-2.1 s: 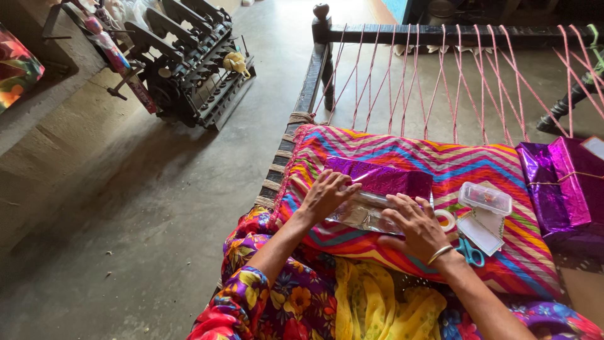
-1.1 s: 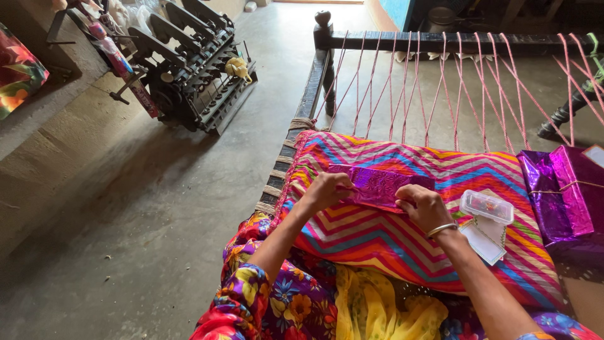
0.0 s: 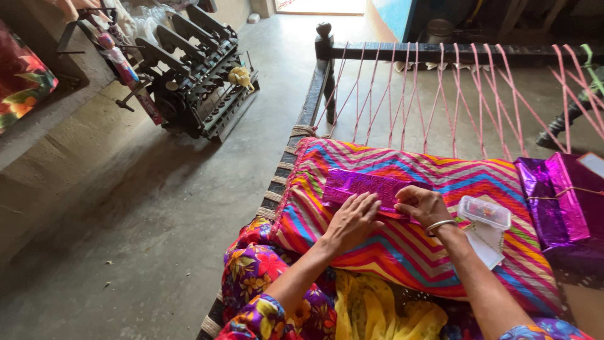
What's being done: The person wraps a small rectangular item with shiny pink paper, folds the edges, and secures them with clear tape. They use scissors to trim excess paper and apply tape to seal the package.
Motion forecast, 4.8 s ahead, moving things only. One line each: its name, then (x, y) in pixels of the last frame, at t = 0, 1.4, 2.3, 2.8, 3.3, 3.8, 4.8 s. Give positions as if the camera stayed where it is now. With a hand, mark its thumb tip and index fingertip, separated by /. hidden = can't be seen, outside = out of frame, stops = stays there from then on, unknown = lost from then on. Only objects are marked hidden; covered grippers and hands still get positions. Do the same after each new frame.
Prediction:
shiny pink wrapping paper: (370, 191) (372, 187) (388, 198) (375, 181) (367, 196) (370, 197) (377, 197)
left hand: (382, 223)/(378, 200) (345, 203)/(359, 179) (345, 225)/(349, 197) (339, 207)/(342, 195) (332, 205)/(336, 195) (327, 194)/(334, 186) (337, 204)/(333, 198)
right hand: (396, 206)/(398, 197) (389, 191)/(393, 171) (431, 187)/(432, 183) (354, 213)/(379, 173) (356, 214)/(380, 175) (353, 218)/(376, 177) (396, 215)/(401, 213)

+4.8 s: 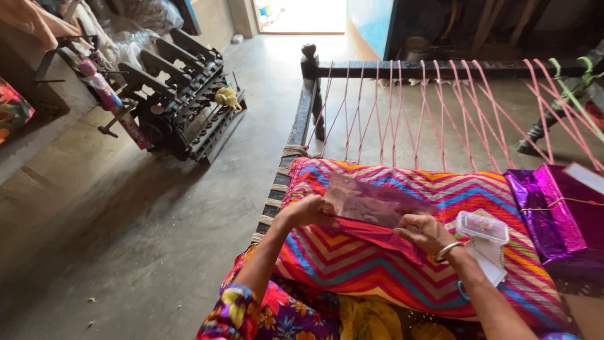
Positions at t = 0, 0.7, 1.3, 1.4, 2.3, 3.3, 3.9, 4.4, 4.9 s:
left hand: (335, 225)/(331, 219) (333, 227)/(325, 224) (334, 218)/(326, 220) (333, 215)/(330, 216) (334, 216)/(329, 218) (335, 209)/(334, 210) (336, 209)/(334, 210) (308, 189)/(307, 190) (378, 239)/(371, 215)
right hand: (396, 233)/(401, 231) (394, 239)/(401, 233) (399, 228)/(402, 232) (400, 224)/(401, 229) (403, 229)/(402, 232) (400, 221)/(400, 223) stops

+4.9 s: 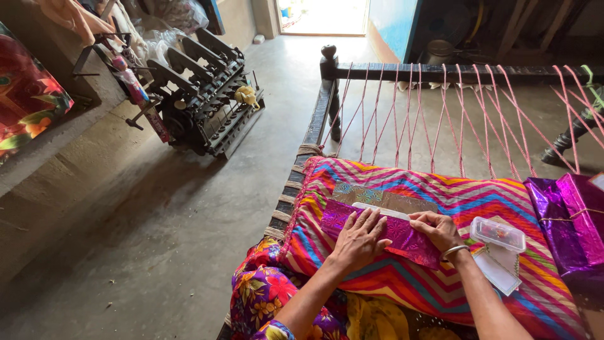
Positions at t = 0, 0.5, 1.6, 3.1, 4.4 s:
left hand: (389, 240)/(383, 216) (386, 241)/(381, 217) (388, 241)/(383, 217) (388, 241)/(381, 216) (422, 236)/(428, 229)
right hand: (414, 223)/(414, 227) (429, 225)/(426, 228) (413, 217)/(408, 219) (434, 222)/(429, 230) (477, 288)/(491, 288)

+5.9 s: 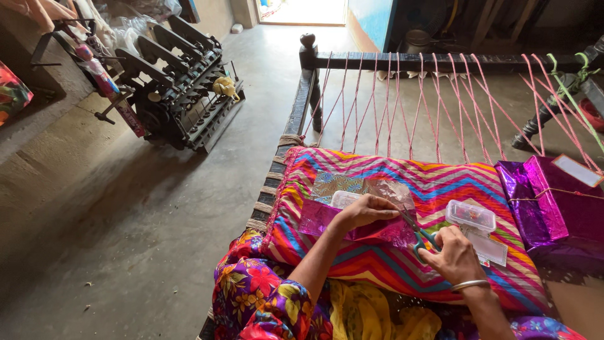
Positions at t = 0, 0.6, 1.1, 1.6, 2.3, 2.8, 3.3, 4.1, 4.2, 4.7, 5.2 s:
teal-handled scissors: (422, 236) (435, 224) (434, 210) (438, 219) (429, 231) (427, 229) (425, 228) (422, 224) (422, 224) (422, 225) (424, 228)
right hand: (419, 251)/(437, 246) (423, 231)/(435, 228) (421, 219)/(434, 208) (431, 231)/(449, 222) (436, 243)/(450, 231) (434, 241)/(446, 230) (430, 240)/(443, 230) (428, 237)/(440, 224) (427, 237)/(440, 224) (429, 239)/(440, 223) (433, 240)/(443, 229)

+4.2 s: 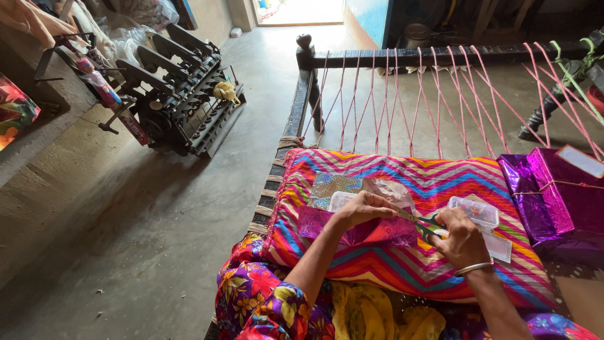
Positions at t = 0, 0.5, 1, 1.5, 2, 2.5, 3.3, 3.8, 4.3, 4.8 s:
teal-handled scissors: (421, 223) (421, 224) (423, 228) (421, 229) (419, 227) (419, 228) (430, 228) (438, 210) (407, 192) (401, 190)
right hand: (427, 236)/(439, 222) (429, 238)/(439, 222) (433, 239)/(443, 227) (428, 242)/(441, 233) (424, 240)/(437, 232) (426, 241)/(437, 235) (421, 239)/(440, 243) (420, 218)/(436, 201) (402, 211)/(412, 196) (401, 207)/(407, 189)

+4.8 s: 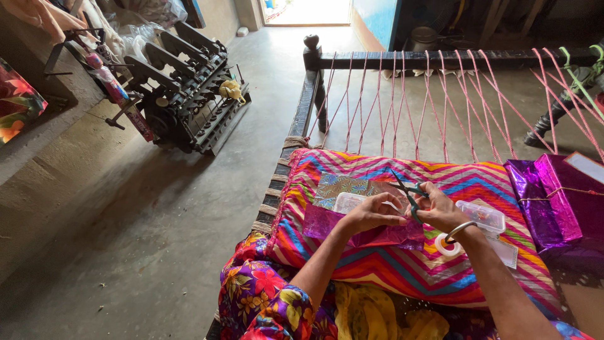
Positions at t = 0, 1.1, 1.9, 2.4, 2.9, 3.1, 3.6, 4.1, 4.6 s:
shiny pink wrapping paper: (364, 212) (365, 214) (365, 213) (368, 219) (360, 243) (360, 243) (370, 231) (370, 213) (366, 212)
teal-handled scissors: (409, 194) (407, 195) (484, 208) (464, 236) (431, 251) (469, 244) (473, 248) (476, 251) (476, 251)
left hand: (400, 220)/(401, 208) (401, 222)/(401, 210) (401, 218)/(403, 204) (421, 211)/(415, 204) (439, 237)/(428, 234) (395, 293)/(401, 245) (350, 247)/(344, 246) (341, 211)/(342, 196) (320, 205)/(317, 194)
right hand: (409, 211)/(415, 193) (409, 211)/(412, 190) (471, 220)/(497, 226) (449, 240)/(473, 243) (426, 255)/(441, 245) (465, 258)/(480, 246) (436, 257)/(447, 233) (404, 219)/(410, 209) (408, 231)/(414, 207)

